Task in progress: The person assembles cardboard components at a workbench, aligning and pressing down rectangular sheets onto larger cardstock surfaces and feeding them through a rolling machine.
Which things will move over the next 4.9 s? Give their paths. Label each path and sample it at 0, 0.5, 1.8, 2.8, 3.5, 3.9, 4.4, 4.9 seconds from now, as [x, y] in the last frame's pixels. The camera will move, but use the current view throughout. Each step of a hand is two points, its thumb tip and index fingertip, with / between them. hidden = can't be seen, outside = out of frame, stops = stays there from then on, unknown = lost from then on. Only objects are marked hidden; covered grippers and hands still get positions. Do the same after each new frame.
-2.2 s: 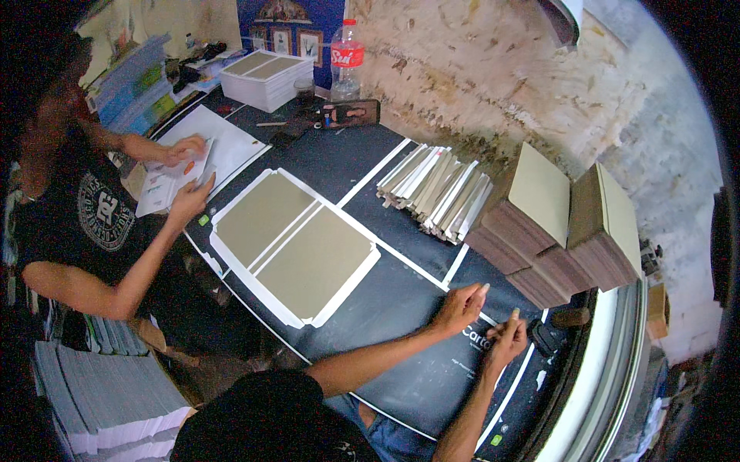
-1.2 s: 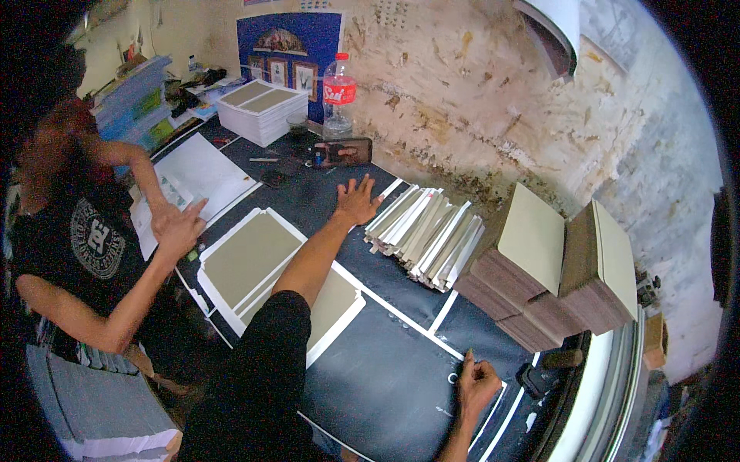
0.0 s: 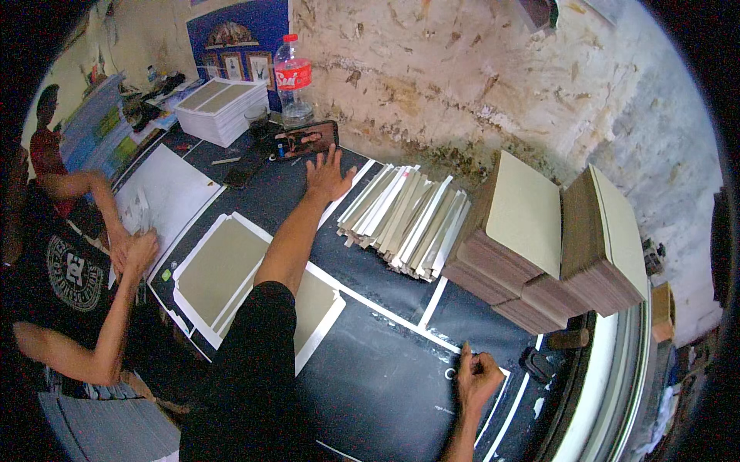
left hand: [354, 169]/[336, 150] [357, 171]/[337, 150] [343, 171]/[345, 166] [359, 177]/[353, 167] [362, 177]/[344, 156] [363, 178]/[344, 157] [361, 176]/[341, 153] [363, 174]/[342, 151]
right hand: [467, 346]/[470, 369] [469, 347]/[472, 370] [472, 345]/[476, 346] stops

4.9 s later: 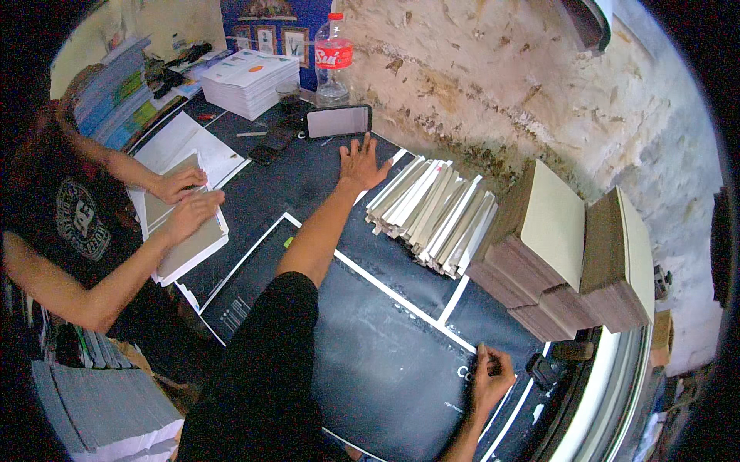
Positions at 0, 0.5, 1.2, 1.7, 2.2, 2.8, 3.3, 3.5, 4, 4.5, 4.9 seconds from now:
left hand: [392, 162]/[372, 136] [391, 160]/[371, 135] [389, 160]/[370, 135] [389, 160]/[371, 137] [385, 160]/[370, 137] [381, 156]/[357, 135] [383, 156]/[358, 134] [384, 157]/[358, 134] [386, 157]/[355, 130] [387, 159]/[352, 126] [389, 161]/[348, 126]

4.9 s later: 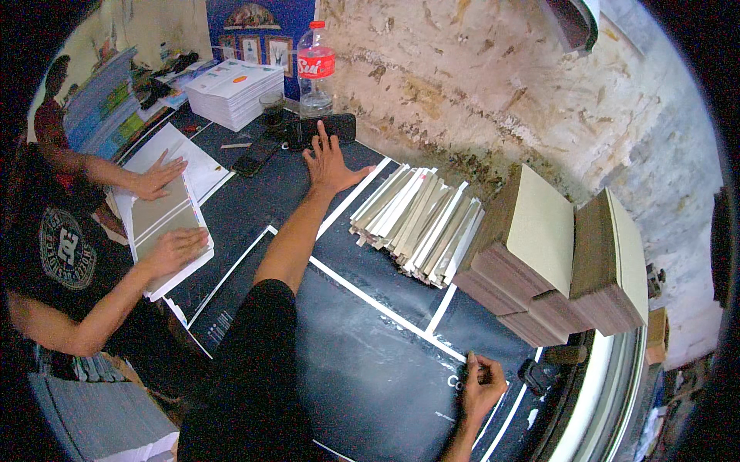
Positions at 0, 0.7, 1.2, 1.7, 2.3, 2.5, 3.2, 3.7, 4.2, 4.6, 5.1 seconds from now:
left hand: [372, 170]/[331, 135] [372, 171]/[335, 137] [372, 171]/[328, 133] [373, 171]/[330, 134] [372, 172]/[327, 132] [373, 172]/[326, 133] [368, 170]/[328, 139] [370, 170]/[331, 139] [345, 178]/[326, 156] [318, 184]/[316, 163] [325, 198]/[313, 180]
right hand: [472, 356]/[476, 360] [471, 357]/[475, 360] [472, 358]/[476, 360] [472, 358]/[476, 360] [472, 358]/[476, 360] [471, 358]/[476, 361] [473, 357]/[476, 360] [475, 358]/[477, 361] [478, 349]/[483, 339] [404, 434]/[418, 419] outside

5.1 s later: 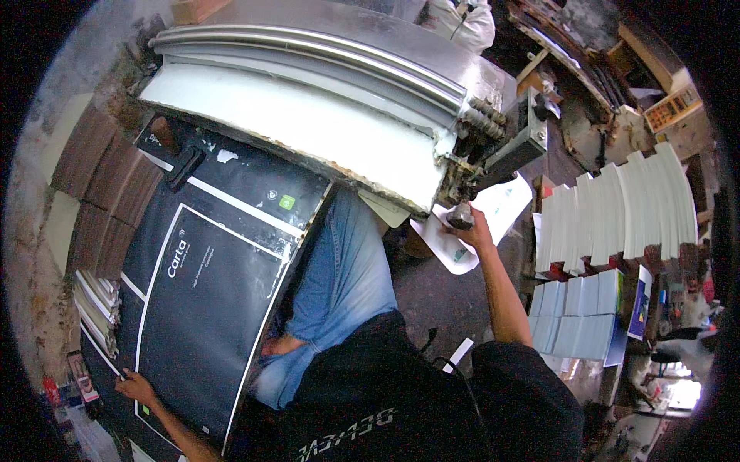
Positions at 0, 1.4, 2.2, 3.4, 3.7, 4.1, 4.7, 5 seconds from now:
white printed cover sheet: [486, 215] [522, 187] outside [336, 13] [309, 13] [321, 16] [166, 90] [42, 235]
left hand: [123, 366]/[116, 377] [117, 347]/[114, 355] outside/[331, 15] [270, 92]/[246, 62] [292, 80]/[284, 54] [297, 77]/[295, 62] [163, 138]/[138, 124] unknown
right hand: [446, 224]/[457, 212] [545, 179]/[553, 182] outside [325, 35]/[338, 16] unknown

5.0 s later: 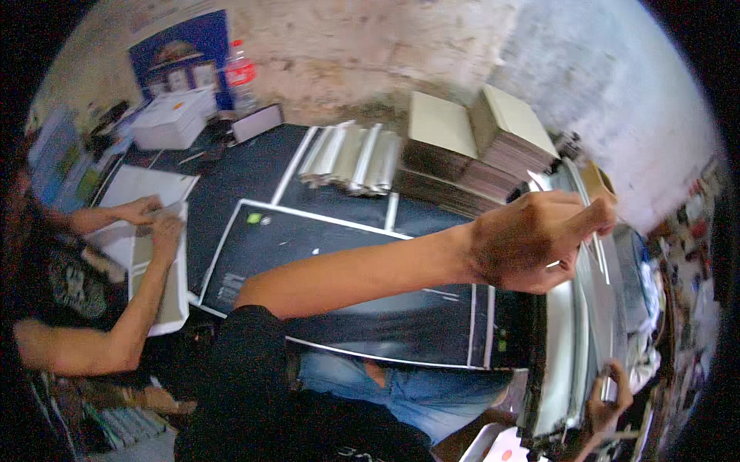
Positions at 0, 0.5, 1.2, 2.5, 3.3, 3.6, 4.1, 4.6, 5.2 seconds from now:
white printed cover sheet: [592, 271] [406, 308] [394, 295] [396, 296] [383, 293] [373, 291] [367, 287] [376, 285] [382, 288]
left hand: [568, 252]/[597, 228] [344, 245]/[348, 210] [360, 328]/[384, 292] [397, 344]/[422, 317] [330, 305]/[349, 278] [308, 306]/[332, 273] [311, 310]/[331, 277] [312, 318]/[327, 287] [372, 335]/[398, 303]
right hand: [605, 377]/[614, 362] [492, 271]/[487, 262] [539, 324]/[558, 289] [450, 377]/[473, 336] [410, 390]/[406, 363] [332, 378]/[316, 341] [350, 345]/[334, 306] [324, 269]/[318, 237] [451, 306]/[460, 270]

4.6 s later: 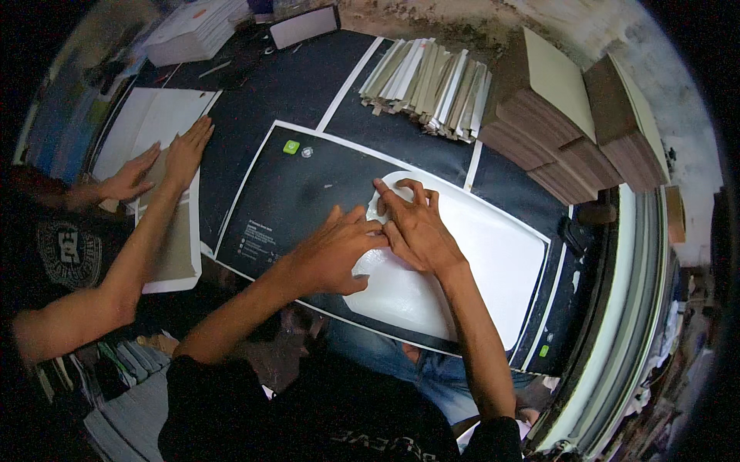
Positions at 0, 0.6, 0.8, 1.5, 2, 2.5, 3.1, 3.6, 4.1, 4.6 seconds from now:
white printed cover sheet: [453, 263] [457, 265] [461, 270] [470, 275] [457, 264] stops
grey cardboard panel: [560, 81] [560, 81] [560, 81] [560, 81] [560, 81] [548, 74] [567, 79] [592, 82] [606, 92] [439, 247]
left hand: [364, 283]/[390, 246] [430, 315]/[467, 284] [428, 316]/[471, 281] [425, 320]/[481, 294] [433, 312]/[480, 290] [410, 293]/[431, 257] [432, 284]/[450, 248] [542, 114]/[557, 45] [537, 87]/[559, 40] [418, 253]/[393, 212]
right hand: [391, 224]/[389, 180] [520, 301]/[541, 264] [520, 286]/[539, 253] [492, 377]/[508, 335] [543, 293]/[587, 250] [560, 116]/[559, 67] [574, 120]/[584, 111] [613, 134]/[628, 119] [649, 153]/[692, 161] [463, 295]/[469, 294]

